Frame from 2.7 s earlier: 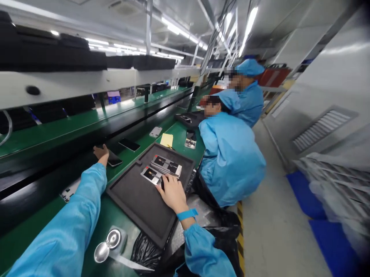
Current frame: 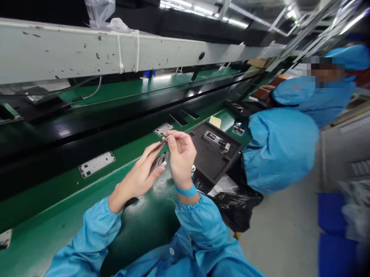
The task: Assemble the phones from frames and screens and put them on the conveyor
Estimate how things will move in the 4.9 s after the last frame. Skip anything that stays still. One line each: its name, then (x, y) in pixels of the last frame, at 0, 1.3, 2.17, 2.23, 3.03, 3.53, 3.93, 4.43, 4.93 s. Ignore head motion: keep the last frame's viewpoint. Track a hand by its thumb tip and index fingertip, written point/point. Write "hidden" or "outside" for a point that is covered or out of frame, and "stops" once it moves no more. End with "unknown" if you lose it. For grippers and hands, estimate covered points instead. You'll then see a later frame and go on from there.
silver phone frame: (157, 156) (139, 177) (128, 177) (128, 175) (120, 163) (123, 164) (127, 162) (141, 167) (142, 171)
black phone screen: (160, 145) (154, 147) (183, 182) (186, 186) (159, 180) (157, 179) (156, 175) (144, 161) (141, 171)
left hand: (165, 169)/(167, 145) (121, 141)/(155, 141) (114, 145)/(150, 143) (114, 144)/(148, 139) (96, 140)/(119, 125) (102, 149)/(123, 132) (112, 147)/(124, 133) (138, 150)/(136, 138) (121, 136)/(146, 141)
right hand: (169, 137)/(169, 139) (175, 152)/(148, 168) unknown

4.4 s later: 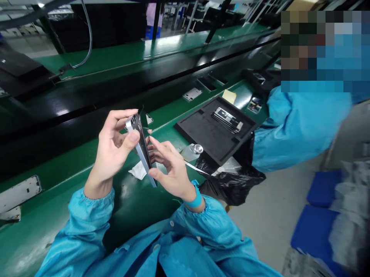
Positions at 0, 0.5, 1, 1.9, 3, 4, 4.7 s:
silver phone frame: (142, 152) (143, 155) (164, 179) (126, 142) hidden (200, 85) (200, 85)
black phone screen: (145, 143) (143, 154) (164, 179) (126, 142) hidden (200, 85) (200, 85)
silver phone frame: (193, 94) (193, 94) (193, 94) (193, 94) (193, 94) hidden (157, 162)
black phone screen: (228, 119) (228, 119) (228, 119) (228, 119) (228, 119) (230, 113) (188, 124)
left hand: (137, 129)/(135, 113) (114, 110)/(148, 117) (156, 137)/(165, 140) (65, 109)/(109, 109) unknown
right hand: (149, 174)/(146, 136) (163, 148)/(153, 123) (169, 139)/(172, 160) (141, 180)/(137, 179) (224, 119)/(229, 113) (228, 120)/(238, 111) (186, 147)/(201, 121)

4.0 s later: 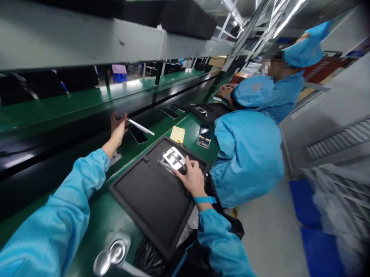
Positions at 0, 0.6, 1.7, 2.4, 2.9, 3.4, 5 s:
silver phone frame: hidden (81, 263) (42, 248) outside outside (47, 238) (62, 264)
black phone screen: (176, 160) outside outside hidden hidden hidden hidden
right hand: (176, 168)/(184, 156) outside/(64, 250) (47, 253)/(55, 259) unknown

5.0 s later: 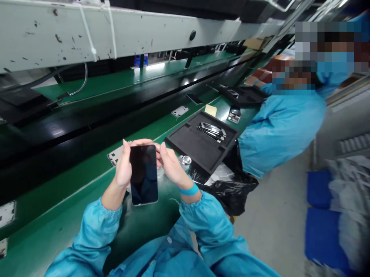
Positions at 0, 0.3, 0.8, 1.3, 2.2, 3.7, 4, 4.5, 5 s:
silver phone frame: (144, 175) (148, 185) (151, 187) (120, 191) (114, 169) (181, 105) stops
black phone screen: (144, 175) (148, 185) (151, 187) (120, 191) (114, 169) (181, 105) stops
left hand: (126, 136)/(151, 143) (133, 148)/(160, 155) (139, 151)/(157, 149) (88, 157)/(135, 147) (82, 136)/(99, 131) (174, 95)/(170, 95) (195, 106)/(186, 99) (194, 100)/(189, 89) unknown
right hand: (161, 146)/(140, 151) (159, 153)/(138, 161) (149, 156)/(159, 175) (159, 196)/(140, 200) (131, 193)/(145, 209) (216, 133)/(212, 135) (216, 131)/(221, 128) (214, 133)/(223, 129) (213, 130)/(219, 128)

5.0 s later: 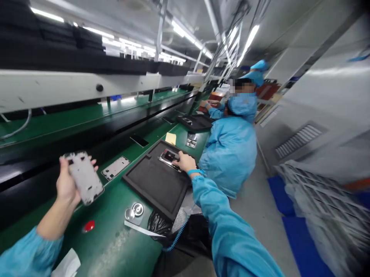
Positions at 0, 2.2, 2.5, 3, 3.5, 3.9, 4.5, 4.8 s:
silver phone frame: hidden outside outside (61, 228) (38, 237) (53, 242) (56, 228) (66, 268)
black phone screen: (171, 157) outside (67, 247) (40, 270) outside (25, 252) (13, 255) outside

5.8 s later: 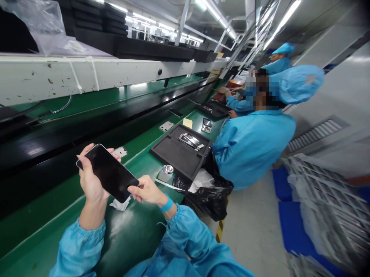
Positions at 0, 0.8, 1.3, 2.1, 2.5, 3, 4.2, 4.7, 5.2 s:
silver phone frame: (109, 172) (151, 128) (157, 125) (161, 123) stops
black phone screen: (109, 172) (151, 128) (157, 125) (161, 123) stops
silver phone frame: (166, 126) (166, 126) (166, 126) (166, 126) (165, 111) (123, 174) (112, 180) (126, 204) (122, 191)
black phone screen: (193, 142) (193, 142) (193, 142) (193, 142) (192, 139) hidden (99, 150) (129, 162) hidden
left hand: (77, 151)/(93, 146) (133, 108)/(143, 109) (171, 117)/(167, 115) (172, 124)/(169, 119) (176, 113)/(171, 101) (132, 137)/(145, 134) (77, 162)/(103, 147) (83, 167)/(126, 157) (62, 167)/(101, 149)
right hand: (124, 189)/(135, 199) (175, 154)/(166, 154) (194, 144)/(196, 140) (195, 145)/(195, 141) (194, 144)/(196, 137) unknown

